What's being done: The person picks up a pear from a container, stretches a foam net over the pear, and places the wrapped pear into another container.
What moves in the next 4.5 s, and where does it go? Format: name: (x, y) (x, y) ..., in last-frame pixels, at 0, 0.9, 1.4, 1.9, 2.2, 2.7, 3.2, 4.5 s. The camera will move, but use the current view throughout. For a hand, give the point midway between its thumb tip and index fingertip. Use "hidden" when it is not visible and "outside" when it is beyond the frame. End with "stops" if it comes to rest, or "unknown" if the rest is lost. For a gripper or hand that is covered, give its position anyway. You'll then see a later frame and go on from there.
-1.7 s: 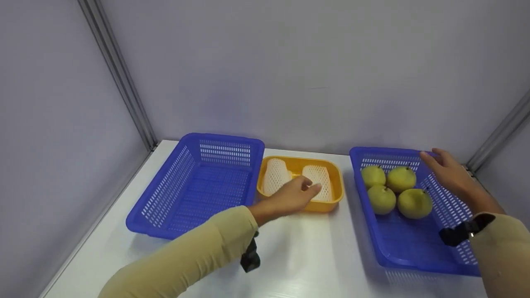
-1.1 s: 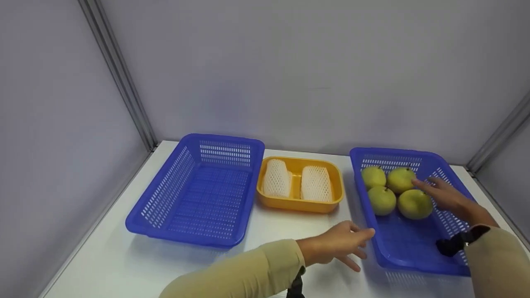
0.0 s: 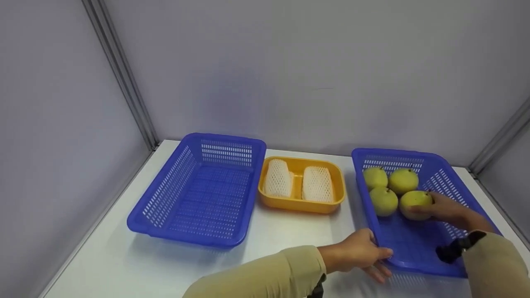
yellow-green pear: (416, 205) (419, 200) (422, 192) (420, 188) (416, 189) (406, 192) (372, 204) (327, 235)
left hand: (386, 249) (387, 252) (387, 252) (386, 251) (386, 250) (351, 198) (357, 201) (325, 230)
right hand: (412, 202) (415, 194) (419, 186) (415, 182) (411, 184) (402, 188) (370, 198) (328, 227)

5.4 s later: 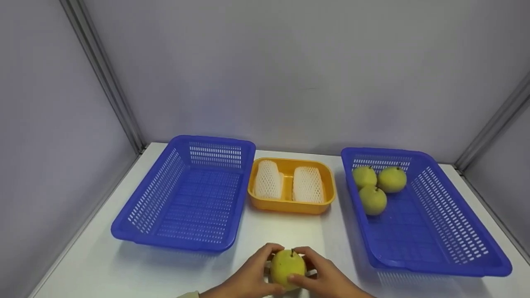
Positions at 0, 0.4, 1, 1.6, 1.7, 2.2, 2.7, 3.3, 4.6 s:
left hand: (287, 266) (282, 268) (279, 265) (279, 266) (280, 265) (280, 265) (280, 265) (279, 265) (275, 223)
right hand: (289, 260) (285, 261) (282, 260) (296, 232) (300, 227) (318, 206) stops

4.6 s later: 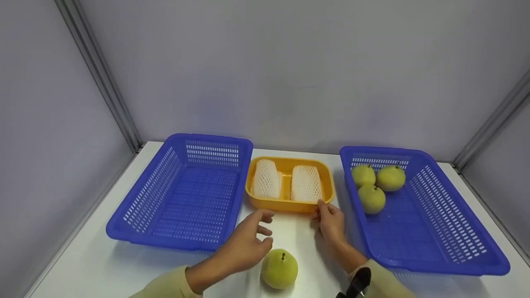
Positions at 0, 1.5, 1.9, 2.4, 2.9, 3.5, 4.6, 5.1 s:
white foam net sleeve: (266, 178) (268, 177) (270, 176) (272, 175) (275, 173) (277, 167) (297, 173) (292, 193)
left hand: (274, 223) (273, 184) (269, 178) (270, 176) (269, 172) (270, 163) (289, 191) (291, 201)
right hand: (318, 203) (317, 203) (317, 203) (318, 203) (318, 203) (315, 205) (301, 198) (302, 201)

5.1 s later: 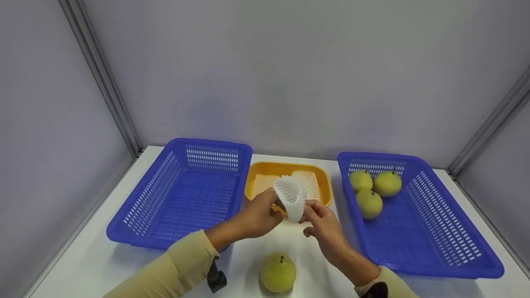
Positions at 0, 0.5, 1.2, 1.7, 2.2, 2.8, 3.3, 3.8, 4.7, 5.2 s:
white foam net sleeve: (291, 197) (282, 204) (297, 206) (299, 206) (295, 225) (282, 248) (279, 261) stops
left hand: (289, 204) (289, 209) (288, 204) (281, 205) (275, 218) (268, 241) (265, 254) (263, 258) (273, 257) (277, 263)
right hand: (301, 205) (299, 209) (299, 212) (303, 211) (297, 230) (296, 248) (295, 255) (297, 260) (294, 253) (287, 263)

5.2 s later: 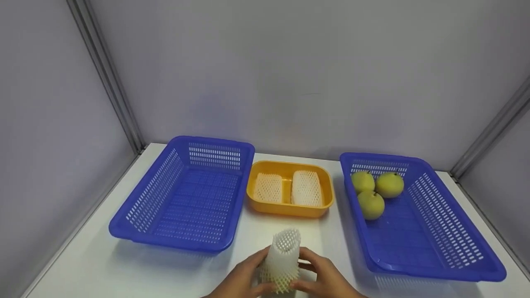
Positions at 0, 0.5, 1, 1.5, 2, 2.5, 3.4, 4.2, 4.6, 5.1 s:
yellow-green pear: (281, 273) (281, 273) (280, 274) (280, 273) (280, 273) (280, 273) (279, 274) (282, 274) (282, 274) (284, 251)
left hand: (278, 262) (273, 265) (276, 257) (277, 262) (271, 261) (280, 258) (273, 258) (277, 262) (278, 263) (282, 244)
right hand: (288, 262) (287, 267) (288, 256) (286, 263) (285, 264) (286, 261) (286, 265) (287, 267) (286, 267) (294, 245)

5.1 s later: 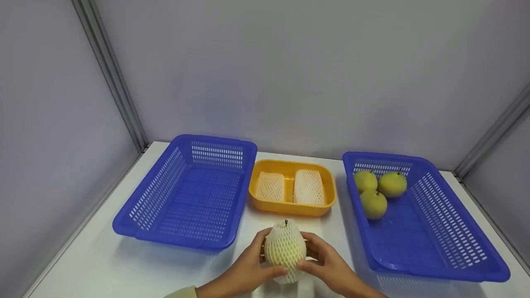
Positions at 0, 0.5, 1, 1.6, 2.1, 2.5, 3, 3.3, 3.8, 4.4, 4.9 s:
yellow-green pear: (286, 249) (291, 238) (293, 235) (295, 234) (295, 233) (296, 234) (297, 235) (297, 232) stops
white foam net sleeve: (286, 251) (291, 240) (293, 237) (295, 236) (295, 235) (296, 234) (297, 236) (297, 232) (297, 233) (296, 231) (298, 228)
left hand: (284, 243) (286, 231) (287, 229) (285, 226) (283, 225) (284, 224) (285, 226) (282, 223) (286, 227) (283, 223) (284, 222)
right hand: (296, 243) (302, 233) (306, 228) (306, 228) (309, 228) (309, 228) (309, 230) (312, 227) (309, 229) (310, 227) (311, 223)

